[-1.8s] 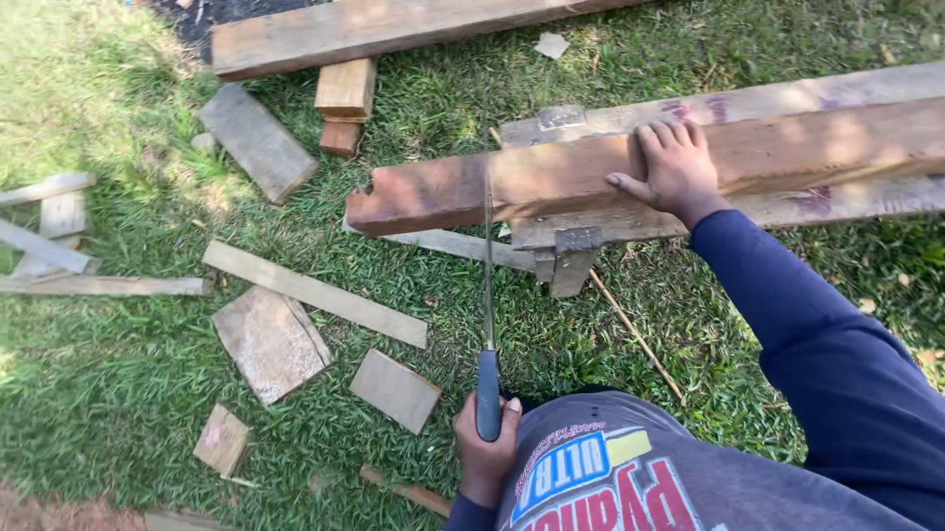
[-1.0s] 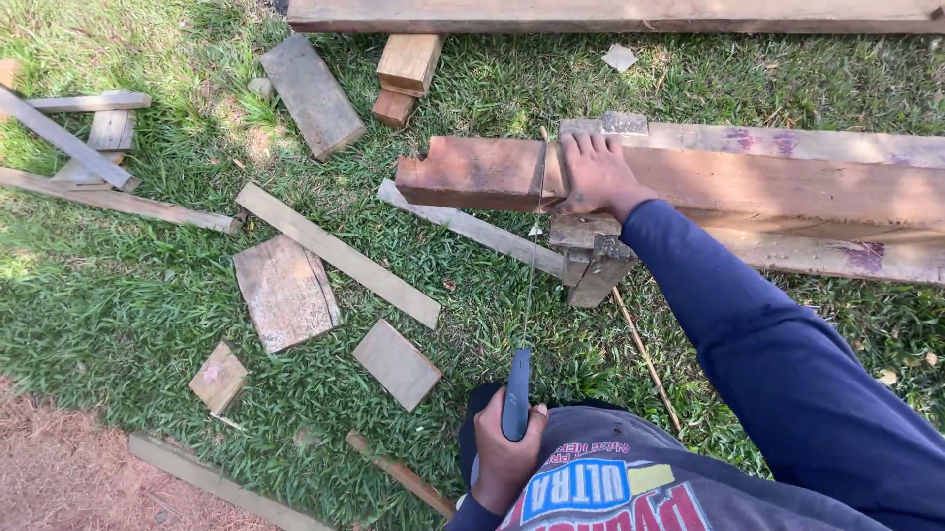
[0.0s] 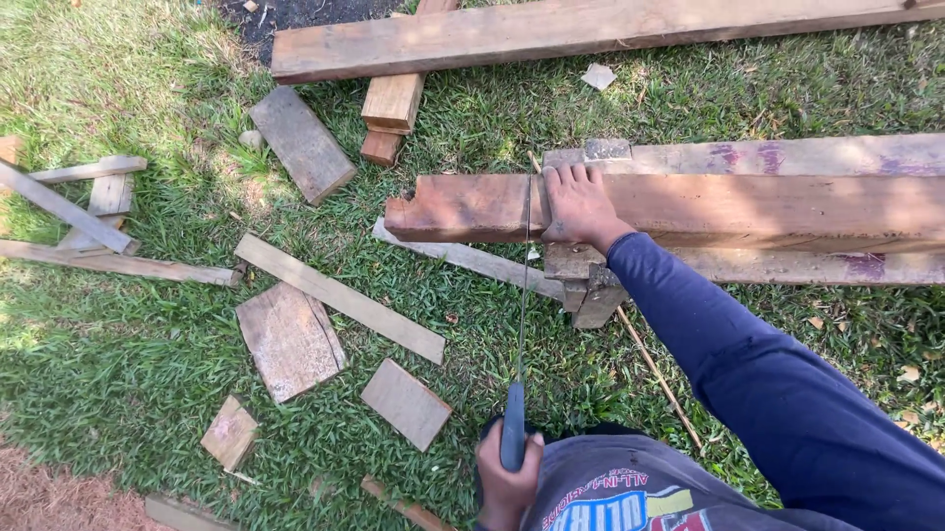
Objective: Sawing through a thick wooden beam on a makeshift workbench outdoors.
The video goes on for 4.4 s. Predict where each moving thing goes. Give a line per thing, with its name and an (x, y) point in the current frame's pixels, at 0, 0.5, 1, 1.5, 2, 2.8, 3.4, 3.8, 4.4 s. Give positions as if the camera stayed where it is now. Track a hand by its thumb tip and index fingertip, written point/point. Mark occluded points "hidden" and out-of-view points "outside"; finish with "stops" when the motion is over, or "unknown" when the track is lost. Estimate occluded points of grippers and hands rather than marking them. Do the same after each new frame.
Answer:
hand saw with dark gray handle: (523, 324) (529, 261) (527, 215) (523, 332) (528, 256) (525, 316) (528, 199) (531, 300) (533, 211)
left hand: (534, 432)/(523, 432) (549, 361)/(537, 363) (542, 315)/(532, 324) (534, 446)/(523, 444) (544, 358)/(534, 358) (542, 431)/(529, 433) (534, 301)/(490, 260) (542, 412)/(516, 368) (544, 318)/(519, 285)

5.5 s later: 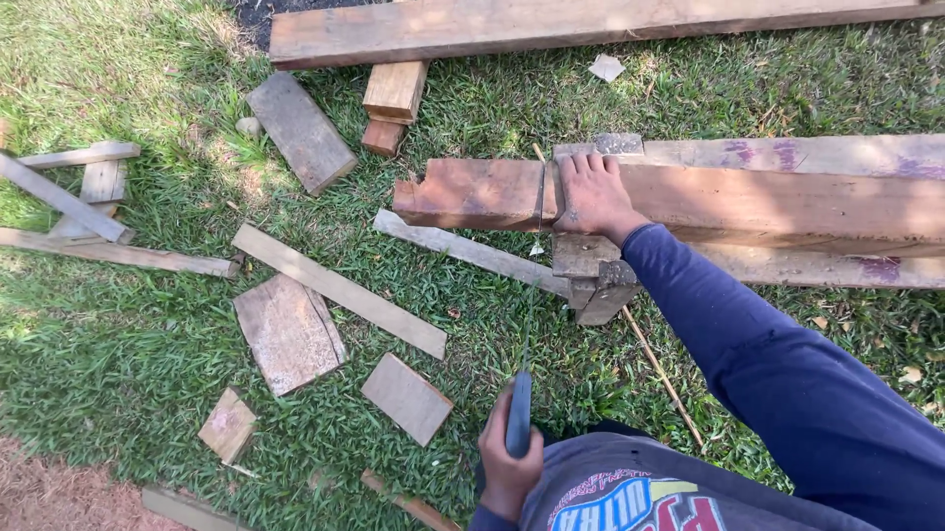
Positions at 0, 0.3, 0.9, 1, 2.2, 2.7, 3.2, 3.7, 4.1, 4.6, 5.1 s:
hand saw with dark gray handle: (529, 314) (540, 208) (534, 288) (534, 285) (530, 307) (543, 214) (543, 230) (531, 323) (543, 179) (544, 198) (532, 311)
thick reddish wooden beam with notched end: (670, 201) (670, 202) (672, 200) (667, 200) (681, 200) (686, 196) (685, 199) (684, 194) (678, 197) (693, 198) (686, 193)
left hand: (531, 428)/(508, 384) (541, 315)/(522, 280) (541, 387)/(522, 345) (539, 390)/(516, 348) (526, 416)/(504, 375) (551, 332)/(522, 290) (545, 340)/(523, 300) (533, 430)/(509, 391) (543, 285)/(523, 251) (544, 311)/(523, 276) (535, 416)/(515, 377)

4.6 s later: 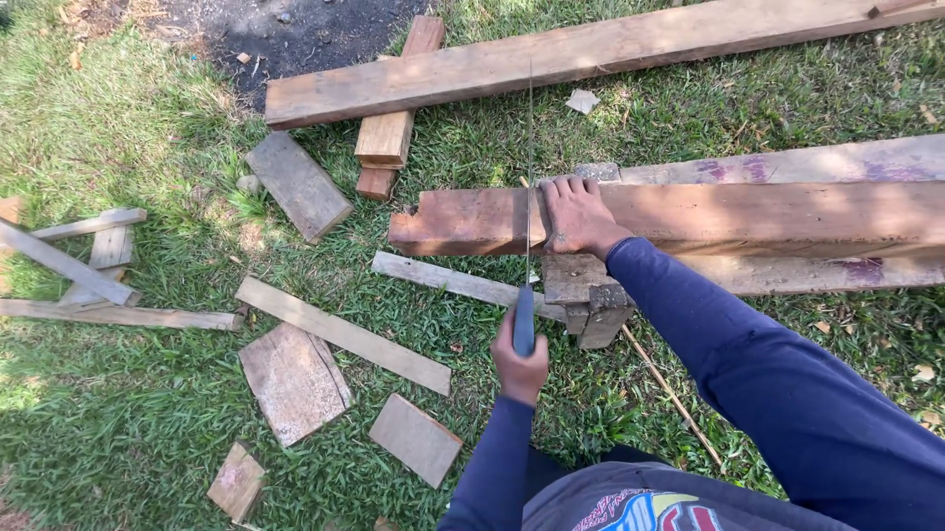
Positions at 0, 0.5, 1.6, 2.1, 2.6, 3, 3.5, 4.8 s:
hand saw with dark gray handle: (529, 229) (527, 338) (528, 206) (528, 296) (531, 291) (538, 299) (542, 297) (533, 335)
thick reddish wooden beam with notched end: (669, 218) (662, 214) (663, 216) (667, 213) (656, 213) (649, 211) (663, 211) (672, 210)
left hand: (537, 337)/(514, 304) (537, 444)/(515, 405) (534, 311)/(515, 280) (532, 395)/(515, 358) (533, 385)/(514, 347) (545, 384)/(524, 345) (555, 392)/(527, 348) (542, 453)/(518, 405)
right hand: (549, 245)/(545, 183) (546, 243)/(548, 180) (542, 246)/(551, 175) (548, 244)/(554, 174) (553, 241)/(556, 172) (552, 244)/(558, 174) (559, 241)/(562, 173) (550, 242)/(556, 180)

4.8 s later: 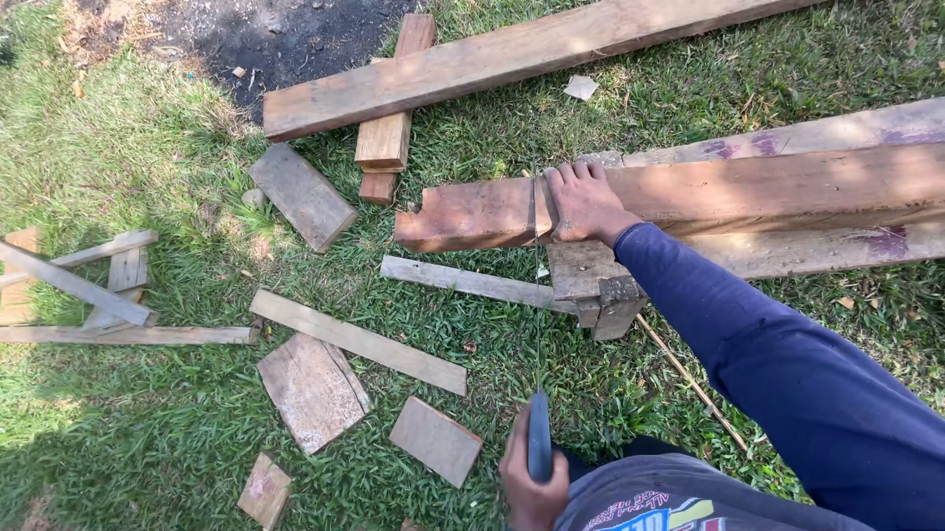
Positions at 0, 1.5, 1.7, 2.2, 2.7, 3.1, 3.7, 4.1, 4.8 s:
hand saw with dark gray handle: (537, 332) (536, 325) (536, 347) (527, 369) (525, 345) (531, 344) (542, 346) stops
thick reddish wooden beam with notched end: (672, 198) (675, 232) (676, 239) (674, 247) (680, 254) (684, 254) (678, 256) (676, 259) (668, 263)
left hand: (552, 449)/(525, 403) (553, 442)/(525, 395) (554, 468)/(525, 422) (554, 508)/(515, 461) (550, 489)/(511, 443) (556, 487)/(517, 440) (561, 481)/(525, 434) (568, 483)/(533, 431) (574, 481)/(537, 424)
right hand: (550, 237)/(552, 174) (565, 250)/(558, 208) (568, 268)/(559, 229) (555, 306)/(561, 251) (568, 318)/(560, 260) (578, 297)/(600, 217) stops

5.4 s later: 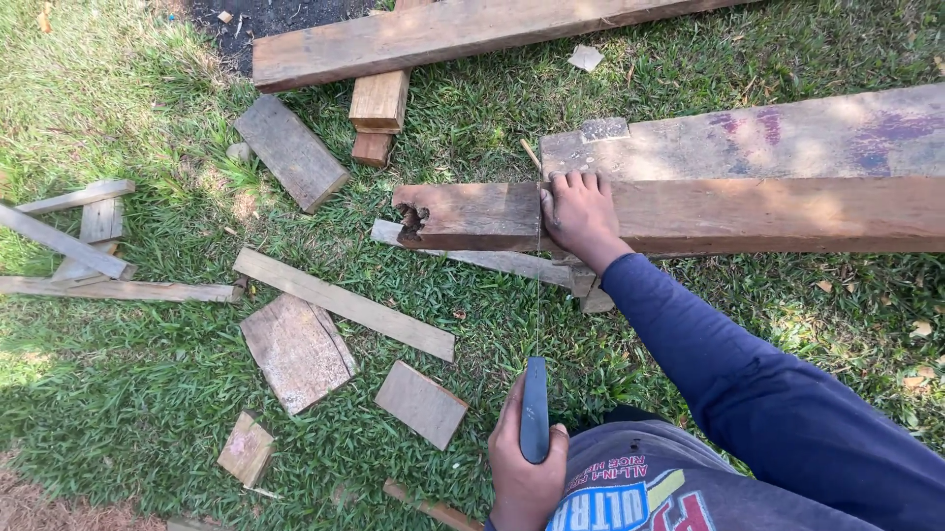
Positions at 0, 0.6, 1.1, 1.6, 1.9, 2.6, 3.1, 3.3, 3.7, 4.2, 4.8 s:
hand saw with dark gray handle: (537, 295) (536, 311) (536, 314) (537, 312) (539, 300) (523, 300) (525, 330) (528, 325) (526, 304) (515, 297) (495, 279)
thick reddish wooden beam with notched end: (670, 217) (665, 217) (668, 213) (664, 209) (667, 211) (675, 215) (668, 244) (666, 241) (671, 222) (673, 218) (693, 203)
left hand: (557, 427)/(525, 372) (546, 451)/(519, 389) (547, 451)/(518, 393) (549, 449)/(520, 395) (547, 441)/(523, 387) (531, 457)/(494, 406) (529, 470)/(491, 419) (536, 470)/(497, 419) (536, 450)/(498, 399) (530, 436)/(491, 389) (516, 421)/(475, 382)
right hand: (543, 194)/(557, 181) (551, 191)/(557, 183) (555, 190)/(559, 179) (555, 187)/(559, 179) (559, 192)/(562, 181) (573, 250)/(581, 175) (577, 285)/(590, 228) (582, 279)/(589, 224) (574, 256)/(584, 184) (568, 250)/(583, 177) (562, 215)/(571, 160)

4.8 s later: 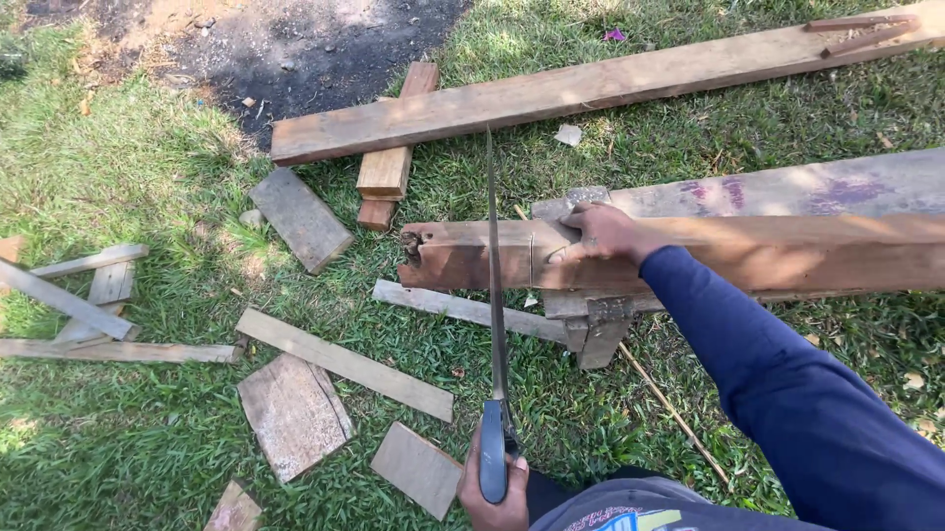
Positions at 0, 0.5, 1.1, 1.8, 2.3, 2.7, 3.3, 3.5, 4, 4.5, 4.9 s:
hand saw with dark gray handle: (498, 324) (516, 352) (531, 327) (523, 337) (522, 342) (529, 352) (533, 362) (531, 361) (528, 363) (527, 325) (528, 244)
thick reddish wooden beam with notched end: (673, 254) (646, 231) (666, 236) (665, 236) (663, 248) (655, 243) stops
left hand: (520, 465)/(480, 425) (530, 490)/(494, 442) (546, 457)/(513, 415) (542, 465)/(507, 422) (536, 466)/(503, 427) (545, 469)/(513, 427) (561, 483)/(521, 433) (563, 491)/(523, 433) (552, 488)/(517, 433) (542, 433)/(513, 388) (544, 335)/(522, 301)
right hand: (558, 266)/(564, 220) (556, 265)/(573, 202) (566, 277)/(576, 212) (616, 277)/(633, 208) (616, 281)/(633, 210) (620, 279)/(622, 209) (561, 278)/(570, 209) (557, 279)/(569, 210) (539, 278)/(554, 211) stops

